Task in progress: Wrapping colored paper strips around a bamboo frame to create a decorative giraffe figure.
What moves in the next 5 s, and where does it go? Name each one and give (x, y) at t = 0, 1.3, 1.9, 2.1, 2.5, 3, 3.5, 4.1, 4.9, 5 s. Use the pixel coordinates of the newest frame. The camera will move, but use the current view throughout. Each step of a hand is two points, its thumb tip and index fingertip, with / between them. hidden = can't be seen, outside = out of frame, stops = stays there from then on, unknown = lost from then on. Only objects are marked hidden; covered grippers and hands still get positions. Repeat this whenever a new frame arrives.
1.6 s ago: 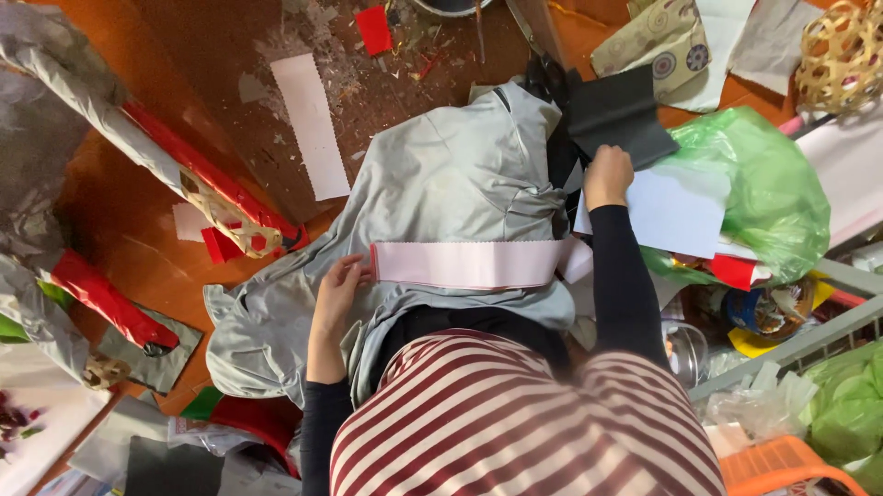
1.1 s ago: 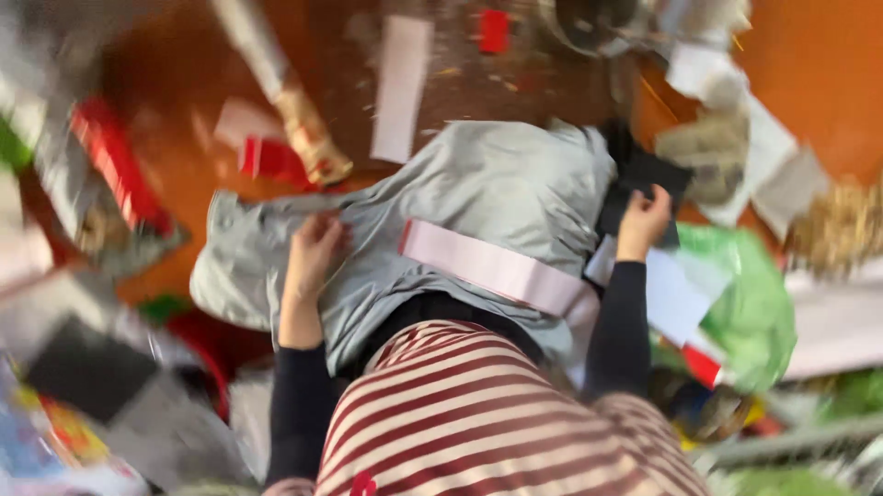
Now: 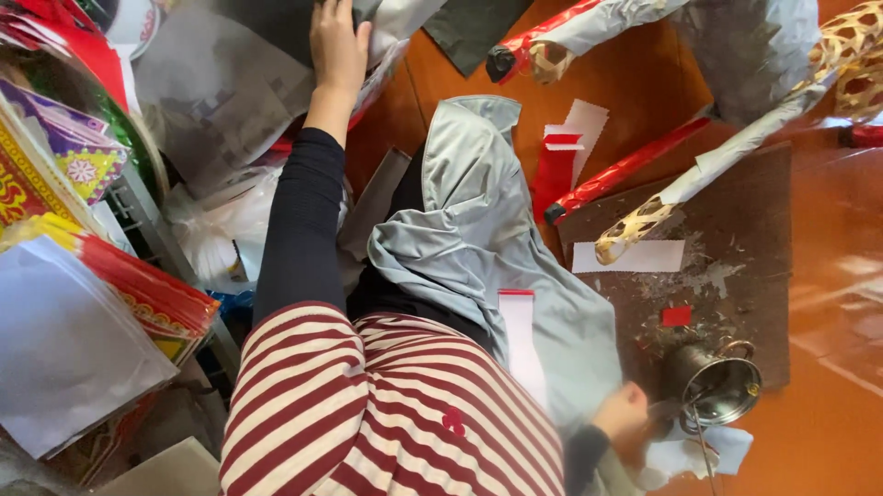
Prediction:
black paper piece: (276, 21) (582, 250) (562, 270) (410, 109) (270, 145) (347, 181) stops
black paper piece: hidden (559, 233) (561, 250) (556, 273) (541, 289) (558, 289) (572, 266) (591, 240) (592, 269) (590, 274)
paper-wrapped bamboo giraffe frame: (745, 62) (745, 62) (745, 62) (745, 62) (745, 62) (745, 62) (745, 62) (656, 227) stops
left hand: (371, 25)/outside (542, 289)/(549, 262) (520, 259)/(530, 248) (333, 121)/(325, 114) (282, 159)/(292, 136) (542, 268)/(545, 286) (572, 245)/(581, 260) (593, 264)/(589, 247) (613, 281)/(622, 219) (612, 282)/(621, 220)
right hand: (633, 433)/(637, 434) (546, 271)/(546, 276) (536, 280)/(538, 275) (560, 306)/(567, 289) (554, 324)/(558, 311) (569, 326)/(570, 311) (607, 339)/(633, 323) (624, 270)/(621, 277) (607, 261)/(597, 272) (614, 270)/(602, 277)

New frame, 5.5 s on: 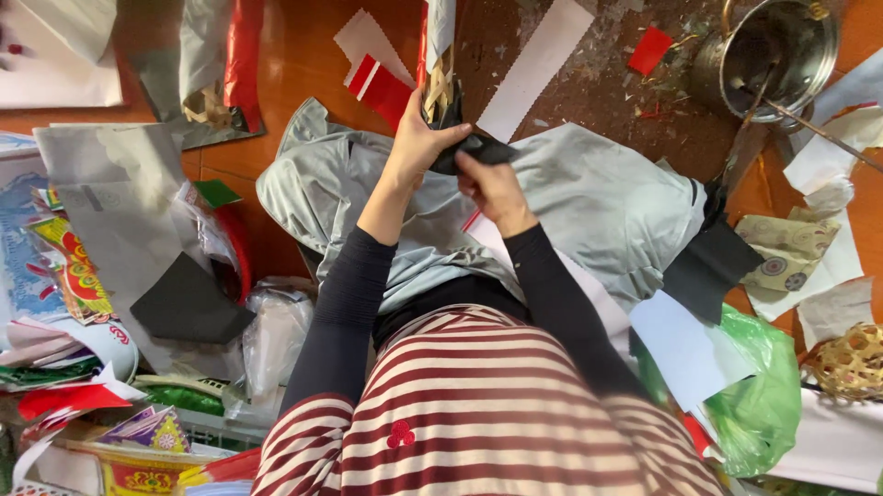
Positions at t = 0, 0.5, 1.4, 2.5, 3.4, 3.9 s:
black paper piece: (466, 145) (448, 148) (445, 149) (440, 146) (445, 159) (447, 165)
paper-wrapped bamboo giraffe frame: (440, 41) (445, 47) (447, 14) outside (440, 15) (450, 24)
long red paper strip with white back: (497, 245) (497, 245) (517, 229) (675, 116) (535, 153) (537, 138)
left hand: (469, 126)/(440, 81) (464, 123)/(444, 85) (465, 128)/(458, 108) (461, 131)/(460, 105) (363, 107)/(406, 116) (412, 130)/(410, 135)
right hand: (457, 163)/(459, 165) (458, 129)/(457, 125) (525, 225)/(535, 218) (741, 35)/(737, 28) (448, 157)/(424, 134) (491, 152)/(481, 167)

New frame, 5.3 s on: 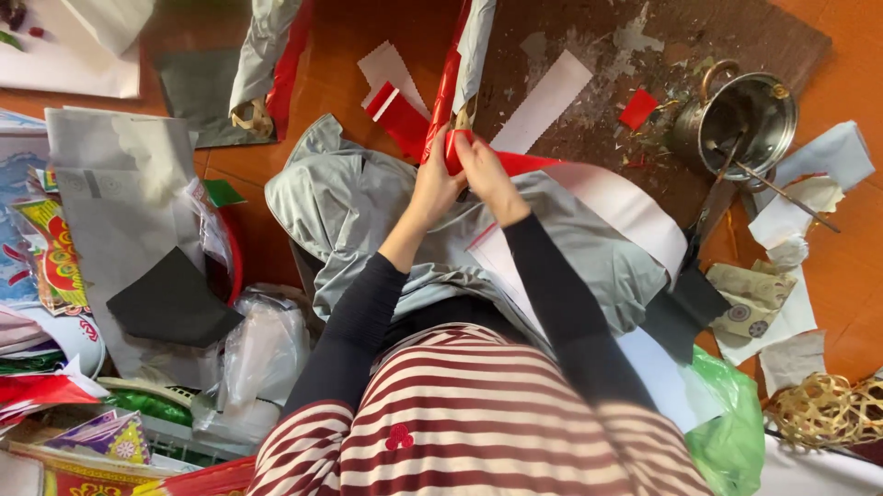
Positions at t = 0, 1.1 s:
paper-wrapped bamboo giraffe frame: (472, 55) (463, 74)
long red paper strip with white back: (559, 172) (514, 50)
left hand: (472, 164)/(447, 122) (540, 142)/(553, 80)
right hand: (460, 137)/(447, 143) (471, 145)/(471, 136)

